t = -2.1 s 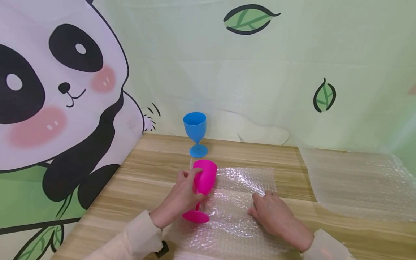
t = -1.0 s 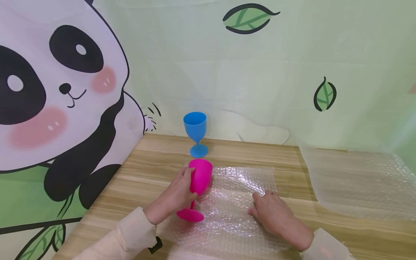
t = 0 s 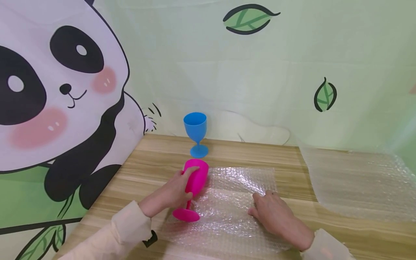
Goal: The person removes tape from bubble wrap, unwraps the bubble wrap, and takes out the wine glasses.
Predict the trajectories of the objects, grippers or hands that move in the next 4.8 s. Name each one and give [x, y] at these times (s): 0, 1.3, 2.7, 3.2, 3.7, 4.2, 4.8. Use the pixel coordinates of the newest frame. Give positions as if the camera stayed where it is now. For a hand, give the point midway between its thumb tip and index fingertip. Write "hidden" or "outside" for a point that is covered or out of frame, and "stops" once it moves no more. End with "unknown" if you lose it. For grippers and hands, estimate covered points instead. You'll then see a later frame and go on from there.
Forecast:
pink plastic wine glass: [194, 186] [189, 184] [189, 183] [190, 182] [193, 180] [192, 173] [194, 173]
left hand: [194, 177] [189, 169] [192, 174] [191, 170] [193, 168] [194, 163] [195, 163]

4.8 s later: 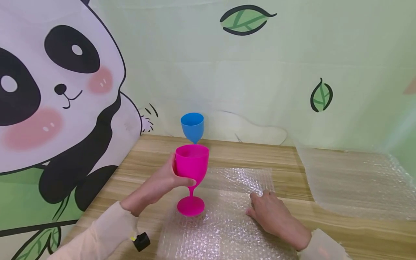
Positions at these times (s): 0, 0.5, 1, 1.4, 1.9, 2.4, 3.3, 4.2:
pink plastic wine glass: [192, 173] [191, 179] [189, 184] [189, 187] [187, 189] [185, 191] [182, 191] [174, 174]
left hand: [192, 164] [190, 170] [189, 175] [189, 177] [188, 179] [186, 181] [183, 182] [176, 167]

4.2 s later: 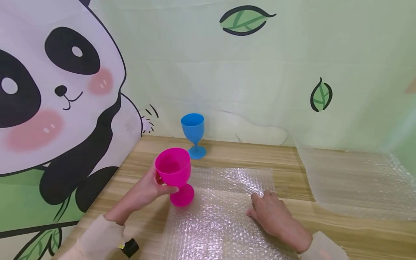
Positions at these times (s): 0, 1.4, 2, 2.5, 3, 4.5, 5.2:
pink plastic wine glass: [175, 175] [168, 153] [165, 146] [166, 141] stops
left hand: [176, 168] [169, 147] [167, 141] [166, 136] [163, 135] stops
right hand: [246, 203] [246, 204] [246, 204] [246, 203] [246, 203] [245, 203] [258, 201]

